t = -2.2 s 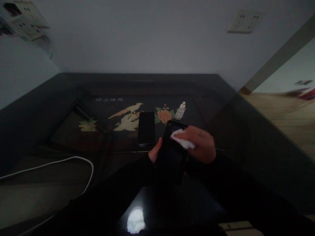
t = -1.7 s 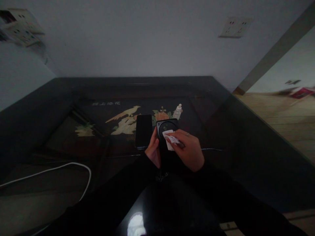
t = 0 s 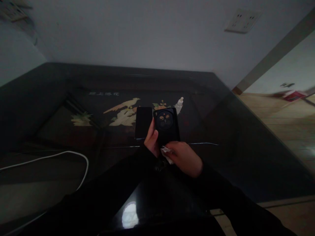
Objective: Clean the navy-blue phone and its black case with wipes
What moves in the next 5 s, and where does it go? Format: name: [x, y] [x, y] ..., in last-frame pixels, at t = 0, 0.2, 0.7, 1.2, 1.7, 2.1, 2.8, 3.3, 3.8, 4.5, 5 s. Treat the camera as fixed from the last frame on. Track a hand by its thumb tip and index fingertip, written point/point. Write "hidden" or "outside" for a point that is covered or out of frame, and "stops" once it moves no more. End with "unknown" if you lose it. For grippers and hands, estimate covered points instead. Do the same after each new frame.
black phone case: [167, 132] [168, 133] [168, 134] [167, 134] [170, 138] [168, 133] [170, 131] [169, 136] [170, 137] [169, 134] [167, 129]
white wipe: [167, 154] [166, 158] [174, 153] [174, 136] [174, 118] [177, 148] [175, 148] [166, 136] [169, 154] [171, 149] [186, 104]
left hand: [159, 129]/[154, 116] [159, 129]/[156, 116] [159, 129]/[156, 117] [163, 132]/[157, 118] [166, 135]/[160, 119] [164, 135]/[158, 118] [163, 136]/[159, 119] [156, 125]/[160, 117] [159, 127]/[162, 120] [161, 127]/[159, 116] [162, 122]/[158, 111]
right hand: [165, 150]/[165, 157] [167, 154]/[165, 159] [176, 149]/[177, 154] [174, 147]/[176, 150] [177, 120]/[177, 121] [181, 145]/[175, 147] [182, 146]/[171, 145] [166, 138]/[163, 138] [170, 147]/[165, 149] [171, 144]/[165, 144] [182, 105]/[179, 103]

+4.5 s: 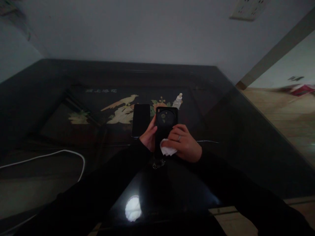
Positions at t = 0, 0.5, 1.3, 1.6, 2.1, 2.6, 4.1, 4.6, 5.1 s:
black phone case: [166, 132] [165, 128] [163, 125] [167, 126] [164, 127] [167, 127] [168, 129] stops
white wipe: [168, 148] [184, 101] [168, 118] [169, 109] [168, 119] [163, 122] [163, 115] [169, 111] [164, 115]
left hand: [158, 125]/[157, 114] [158, 120]/[156, 109] [155, 120]/[152, 107] [159, 123]/[157, 109] [158, 123]/[155, 108] [159, 124]/[156, 109] [160, 125]/[160, 111] [160, 125]/[158, 109] [159, 125]/[159, 112]
right hand: [168, 143]/[162, 143] [180, 102]/[176, 100] [169, 116]/[166, 119] [170, 109]/[167, 108] [171, 115]/[169, 119] [166, 119]/[163, 122] [166, 112]/[163, 111] [172, 110]/[169, 110] [167, 114]/[162, 115]

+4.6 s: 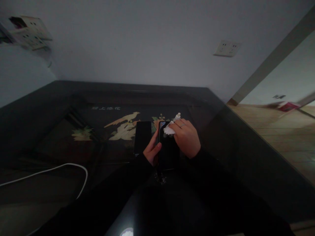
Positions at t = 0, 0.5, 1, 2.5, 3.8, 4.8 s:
black phone case: [169, 146] [170, 146] [169, 145] [160, 149] stops
white wipe: [169, 129] [165, 133] [169, 132] [188, 135] [163, 157] [155, 162]
left hand: [162, 143]/[160, 128] [161, 143]/[161, 130] [160, 142]/[159, 129] [151, 136]/[161, 138] [150, 134]/[166, 135] [146, 135]/[161, 134]
right hand: [172, 128]/[169, 129] [168, 132]/[163, 133] [173, 133]/[167, 134] [186, 133]/[183, 135] [166, 166]/[156, 158] [158, 196]/[151, 158]

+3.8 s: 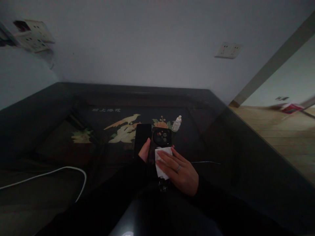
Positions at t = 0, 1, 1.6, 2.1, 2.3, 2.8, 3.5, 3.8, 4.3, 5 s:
black phone case: [161, 152] [160, 153] [156, 151] [156, 151] [158, 153] [158, 153] [158, 152] [159, 153] [161, 156] [165, 160]
white wipe: [163, 162] [154, 168] [161, 160] [160, 170] [151, 171] [151, 168] [167, 158] [168, 160] [177, 145] [177, 145]
left hand: [150, 137]/[166, 138] [146, 138]/[162, 137] [146, 138]/[162, 137] [145, 138]/[167, 141] [147, 139]/[169, 142] [142, 137]/[159, 135] [145, 138]/[164, 138] [148, 139]/[168, 142] [152, 139]/[167, 139] [155, 143]/[175, 146]
right hand: [166, 171]/[156, 163] [157, 203]/[151, 163] [156, 198]/[153, 159] [166, 206]/[155, 171] [157, 216]/[149, 180] [146, 207]/[147, 161] [163, 193]/[161, 157] [169, 188]/[161, 158] [180, 163]/[174, 140] [181, 157]/[175, 137]

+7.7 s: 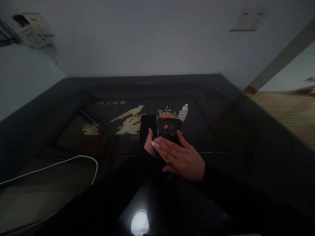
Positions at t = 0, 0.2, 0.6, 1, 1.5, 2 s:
white wipe: [156, 144] [155, 149] [161, 148] [168, 151] [175, 154] [194, 136]
right hand: [160, 176]/[153, 153] [161, 181]/[154, 155] [167, 180]/[160, 156] [175, 161]/[163, 156] [183, 156]/[170, 150] [196, 137]/[187, 131]

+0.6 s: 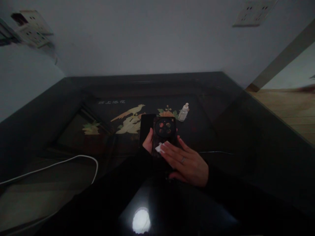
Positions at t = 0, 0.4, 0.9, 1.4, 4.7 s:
white wipe: [161, 148] [169, 151] [176, 154] [195, 136] [171, 155]
right hand: [168, 180]/[161, 156] [176, 161]/[164, 156] [184, 156]/[170, 151] [197, 137]/[188, 130] [175, 154]/[166, 152]

